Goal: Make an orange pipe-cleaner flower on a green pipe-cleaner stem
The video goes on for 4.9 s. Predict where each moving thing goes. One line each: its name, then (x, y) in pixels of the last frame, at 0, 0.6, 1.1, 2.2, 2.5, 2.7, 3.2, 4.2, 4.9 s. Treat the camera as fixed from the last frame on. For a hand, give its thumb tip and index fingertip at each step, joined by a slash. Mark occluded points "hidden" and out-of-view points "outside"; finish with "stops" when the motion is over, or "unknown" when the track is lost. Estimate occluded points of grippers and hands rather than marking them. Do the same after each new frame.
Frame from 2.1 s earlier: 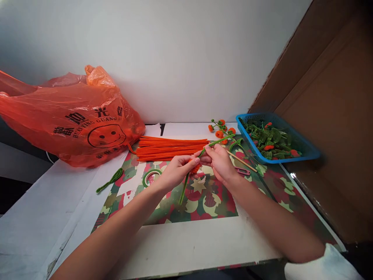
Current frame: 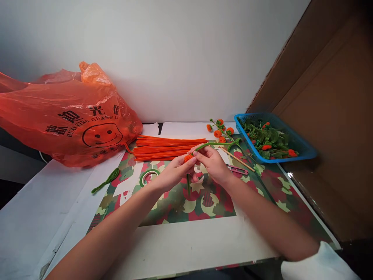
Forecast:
orange pipe-cleaner flower with green stem: (189, 158) (193, 163) (196, 163) (192, 161) (193, 161) (193, 162) (194, 162) (188, 160) (188, 166)
left hand: (199, 158)/(193, 170) (197, 159)/(194, 171) (195, 157)/(192, 175) (196, 162)/(192, 167) (196, 162)/(191, 168) (197, 162)/(191, 168) (196, 162)/(190, 169) (186, 161)/(182, 164) (188, 161)/(188, 163)
right hand: (193, 151)/(192, 152) (192, 158)/(194, 159) (196, 155)/(199, 158) (195, 155)/(189, 159) (194, 155)/(194, 160) (195, 153)/(199, 159) (196, 155)/(200, 158) (195, 161)/(194, 164) (189, 168)/(189, 169)

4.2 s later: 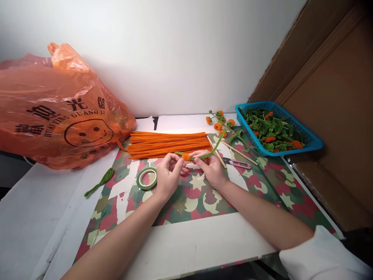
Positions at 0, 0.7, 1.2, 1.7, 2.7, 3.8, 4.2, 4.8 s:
left hand: (185, 157)/(181, 161) (188, 157)/(187, 160) (193, 163)/(193, 160) (192, 161)/(190, 158) (190, 161)/(189, 155) (194, 170)/(191, 158) (193, 168)/(190, 157) (193, 167)/(189, 154)
right hand: (195, 158)/(194, 160) (189, 165)/(189, 166) (190, 163)/(190, 164) (191, 165)/(191, 160) (194, 157)/(194, 157) (195, 158)/(193, 158) (195, 160)/(195, 160) (197, 155)/(197, 155)

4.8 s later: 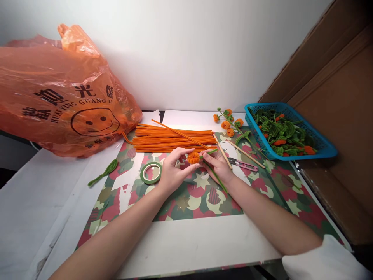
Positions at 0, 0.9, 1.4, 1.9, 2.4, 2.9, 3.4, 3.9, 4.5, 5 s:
left hand: (199, 165)/(195, 151) (192, 162)/(193, 160) (194, 161)/(195, 157) (192, 161)/(195, 159) (191, 162)/(192, 161) (189, 161)/(192, 162) (190, 161)/(193, 162) (195, 164)/(195, 155) (192, 157)/(192, 152) (197, 161)/(192, 157)
right hand: (204, 153)/(203, 153) (196, 164)/(195, 154) (202, 160)/(194, 155) (201, 162)/(191, 156) (201, 163)/(192, 159) (201, 164)/(191, 161) (201, 164)/(193, 163) (201, 162)/(196, 164) (199, 161)/(195, 157) (198, 158)/(197, 156)

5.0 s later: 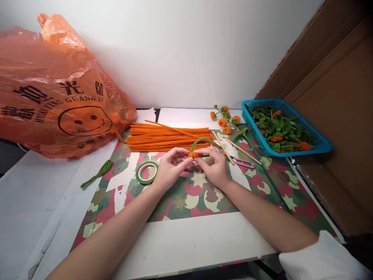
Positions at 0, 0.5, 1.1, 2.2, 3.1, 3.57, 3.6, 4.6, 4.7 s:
orange pipe-cleaner flower with green stem: (193, 155) (193, 155) (194, 154) (190, 154) (188, 158) (189, 161) (189, 161) (184, 156) (184, 156)
left hand: (194, 160)/(189, 155) (195, 160)/(190, 158) (194, 158)/(190, 155) (191, 155)/(192, 151) (196, 160)/(196, 154) (195, 163)/(198, 157) (195, 163)/(198, 156) (188, 158)/(188, 150) (189, 158)/(188, 150)
right hand: (195, 157)/(194, 155) (194, 157)/(193, 156) (195, 155)/(195, 157) (193, 162)/(189, 163) (193, 159)/(193, 161) (193, 161)/(192, 163) (193, 161)/(192, 162) (172, 196)/(160, 194) (173, 195)/(160, 193)

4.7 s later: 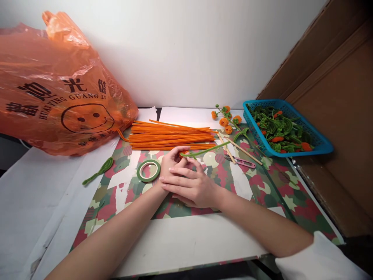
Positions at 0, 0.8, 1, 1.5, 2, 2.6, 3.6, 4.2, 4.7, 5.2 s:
orange pipe-cleaner flower with green stem: (185, 155) (183, 152) (180, 148) (184, 151) (184, 152) (190, 154) (189, 164) (188, 165) (189, 158) (190, 156)
left hand: (190, 157)/(189, 149) (190, 151)/(187, 148) (184, 148)/(184, 146) (184, 148)/(186, 147) (191, 152)/(187, 146) (196, 156)/(196, 149) (191, 156)/(191, 167) (189, 151)/(187, 161) (186, 150)/(189, 159) (189, 153)/(191, 158)
right hand: (174, 193)/(161, 191) (175, 192)/(165, 191) (181, 179)/(175, 180) (193, 156)/(191, 153) (191, 158)/(188, 158) (193, 156)/(192, 158) (199, 155)/(198, 159) (191, 167)/(185, 167) (190, 164)/(190, 168) (190, 160)/(190, 161)

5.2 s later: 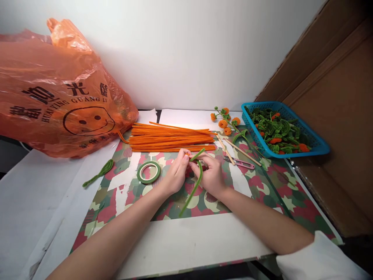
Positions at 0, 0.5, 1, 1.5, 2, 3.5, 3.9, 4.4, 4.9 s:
left hand: (188, 154)/(191, 159) (189, 158)/(192, 159) (190, 159)/(192, 158) (194, 157)/(193, 161) (194, 161)/(192, 156) (193, 159)/(191, 159) (195, 160)/(191, 158) (192, 158)/(189, 156) (192, 167)/(193, 166)
right hand: (190, 162)/(189, 162) (194, 160)/(194, 165) (192, 161)/(194, 169) (194, 158)/(198, 168) (196, 157)/(204, 166) (192, 162)/(194, 166) (194, 163)/(197, 166) (194, 160)/(197, 169) (195, 160)/(202, 167)

